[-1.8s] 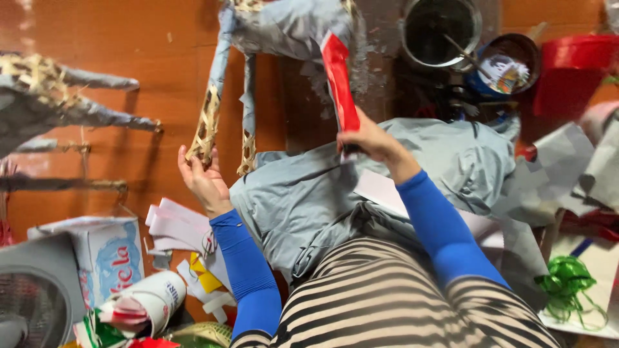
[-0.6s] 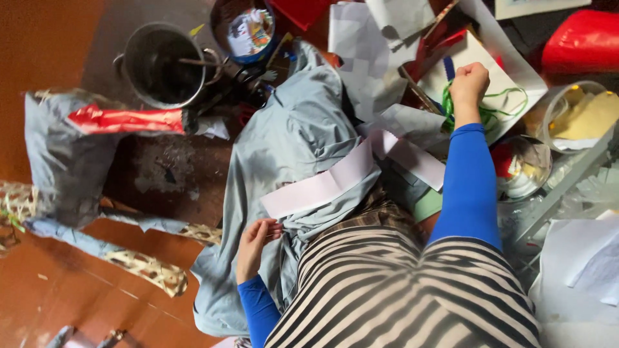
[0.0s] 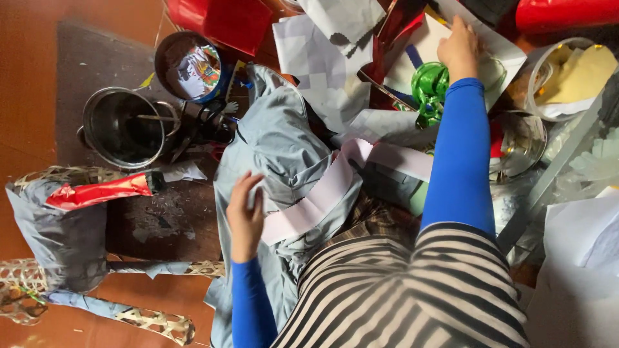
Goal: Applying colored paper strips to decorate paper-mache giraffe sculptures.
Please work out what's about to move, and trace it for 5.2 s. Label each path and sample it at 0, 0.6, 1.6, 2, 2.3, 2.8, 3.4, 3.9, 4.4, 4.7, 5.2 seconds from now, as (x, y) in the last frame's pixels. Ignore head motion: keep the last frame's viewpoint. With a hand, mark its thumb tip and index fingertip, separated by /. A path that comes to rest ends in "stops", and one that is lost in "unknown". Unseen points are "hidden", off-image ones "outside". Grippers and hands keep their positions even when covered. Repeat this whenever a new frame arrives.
white sheet with dark blue stripe: (430, 53) (425, 64) (446, 50) (450, 51) (433, 56) stops
left hand: (262, 191)/(263, 179) (315, 176)/(313, 155) (315, 177)/(313, 157) (315, 177)/(312, 157) (316, 175)/(315, 156) stops
right hand: (445, 37)/(454, 24) (428, 75)/(426, 67) (428, 68)/(431, 63) (404, 42)/(407, 35) (317, 65)/(331, 26) outside outside outside outside outside outside

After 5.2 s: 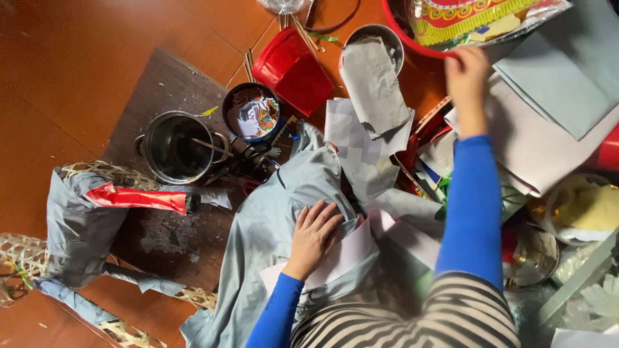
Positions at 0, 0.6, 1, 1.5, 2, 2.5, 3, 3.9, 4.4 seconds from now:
small paper-covered bamboo giraffe: (82, 230) (82, 230) (82, 230) (82, 230) (82, 230) (82, 230) (118, 263) outside outside
red basin of decorated papers: (464, 21) outside outside stops
black paper sheet: hidden hidden outside (382, 62) (305, 164) (244, 246) (246, 231) (250, 263) (229, 291)
left hand: (336, 233)/(340, 214) (338, 229)/(340, 210) (341, 223)/(344, 204) (338, 213)/(336, 196) (287, 231)/(280, 205) (248, 258)/(256, 251) (254, 250)/(253, 254) (249, 299)/(251, 287) (229, 323)/(230, 304)
right hand: (456, 61)/(459, 49) (408, 26)/(408, 8) outside (376, 103)/(369, 84) unknown

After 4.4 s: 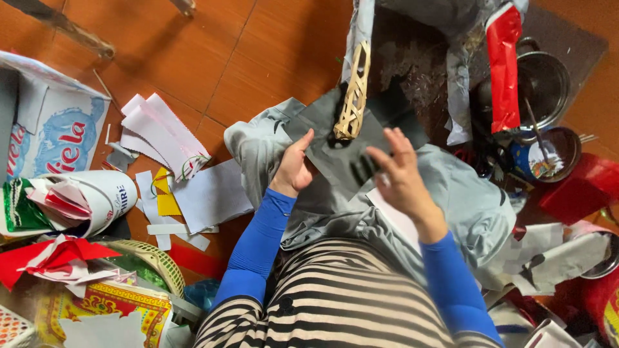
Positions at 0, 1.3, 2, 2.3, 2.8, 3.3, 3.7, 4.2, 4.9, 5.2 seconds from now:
small paper-covered bamboo giraffe: (430, 12) (467, 29) (483, 59) (486, 61) (486, 60) (483, 57) (493, 113) (487, 50) (514, 17) (501, 19)
black paper sheet: (353, 135) (400, 128) (374, 136) (391, 129) (410, 128) (407, 134) (392, 137) stops
long red strip with white backing: (397, 217) (397, 217) (397, 217) (397, 217) (397, 217) (397, 217) (397, 217) (405, 230) (466, 202) (554, 108)
left hand: (312, 131)/(334, 134) (348, 112)/(345, 102) (366, 122)/(358, 100) (367, 124)/(365, 107) (367, 116)/(371, 115) (364, 120)/(367, 120) (361, 117)/(364, 118) (356, 121)/(354, 119) (346, 122)/(348, 109) (345, 123)/(345, 118)
right hand: (380, 173)/(370, 150) (360, 107)/(368, 108) (399, 114)/(391, 109) (358, 152)/(359, 153) (366, 130)/(368, 122) (360, 116)/(365, 111) (394, 148)/(394, 149) (411, 219)/(415, 222) (482, 191)/(483, 182) (561, 116)/(568, 116)

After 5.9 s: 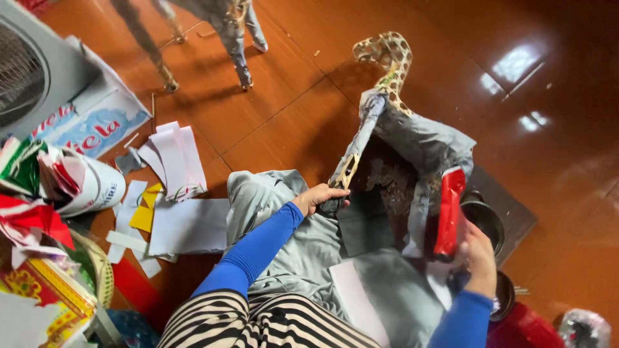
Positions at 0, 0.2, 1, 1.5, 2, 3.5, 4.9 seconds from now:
small paper-covered bamboo giraffe: (421, 140) (417, 144) (424, 147) (442, 158) (442, 158) (448, 167) (446, 169)
long red strip with white backing: (450, 251) (471, 248) (383, 259) (397, 236) (410, 214) (440, 250) (403, 204)
left hand: (347, 189)/(347, 195) (347, 194)/(349, 198) (314, 184)/(327, 195) (337, 195)/(338, 199) (334, 198)/(336, 205) (356, 206)/(358, 197) (364, 208)/(354, 190)
right hand: (466, 231)/(462, 218) (483, 240)/(488, 225) (346, 217)/(337, 198) (374, 226)/(358, 228) (380, 227)/(382, 224) (368, 193)/(354, 197) (364, 213)/(359, 224)

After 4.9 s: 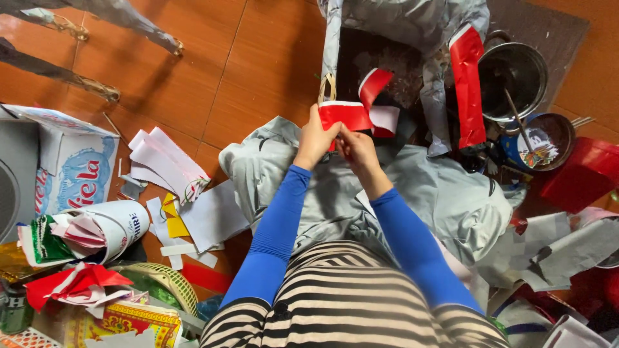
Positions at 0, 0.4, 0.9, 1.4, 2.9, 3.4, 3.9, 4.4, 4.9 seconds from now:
small paper-covered bamboo giraffe: (406, 19) (403, 9) (411, 6) (429, 14) (427, 14) (414, 26) (400, 7) (406, 7) (410, 12)
long red strip with white backing: (358, 114) (336, 118) (280, 84) (376, 102) (365, 84) (336, 152) (330, 122) (342, 63) (338, 131)
left hand: (340, 120)/(322, 105) (336, 127)/(324, 98) (289, 73)/(254, 48) (342, 108)/(326, 85) (343, 92)/(328, 65) (342, 107)/(333, 96) (333, 86)/(290, 51) (349, 59)/(310, 21) (340, 81)/(320, 56)
right hand: (347, 121)/(347, 136) (323, 100)/(317, 108) (326, 112)/(334, 100) (354, 110)/(347, 116) (352, 94)/(348, 93) (335, 92)/(332, 95) (328, 69)/(324, 63) (351, 60)/(346, 62) (335, 56)/(331, 67)

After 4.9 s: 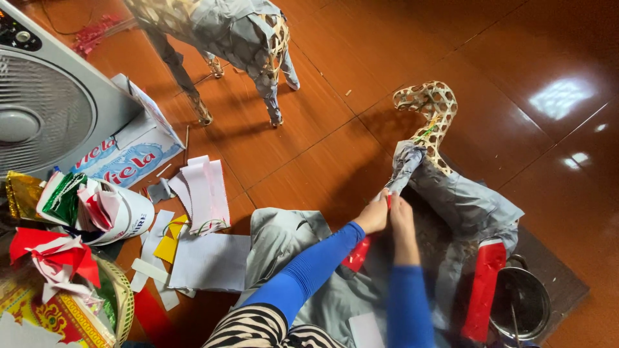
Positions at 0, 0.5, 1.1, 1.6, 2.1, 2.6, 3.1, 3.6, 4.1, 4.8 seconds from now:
small paper-covered bamboo giraffe: (464, 203) (463, 206) (475, 193) (473, 201) (469, 200) (474, 208) (467, 200) (478, 203) (476, 197) (467, 210)
long red strip with white backing: (363, 246) (367, 238) (374, 220) (371, 226) (368, 224) (370, 233) (368, 228) (378, 227) (373, 228) (370, 234)
thin glue brush: (516, 327) (516, 327) (555, 333) (514, 312) (429, 221) (419, 210) (518, 327) (504, 327) stops
left hand: (386, 212)/(381, 187) (390, 194)/(380, 163) (405, 176)/(408, 175) (410, 183)/(413, 178) (394, 178)/(403, 167) (393, 196)/(407, 176) (398, 187)/(405, 180) (404, 169)/(414, 186) (409, 199)/(403, 189) (341, 246)/(339, 224)
right hand: (394, 194)/(386, 199) (393, 189)/(386, 182) (515, 321)/(517, 316) (506, 347)/(506, 337) (434, 269)/(434, 259) (428, 247)/(430, 238) outside (409, 201)/(405, 202) (416, 202)/(412, 206) (403, 189)/(395, 181)

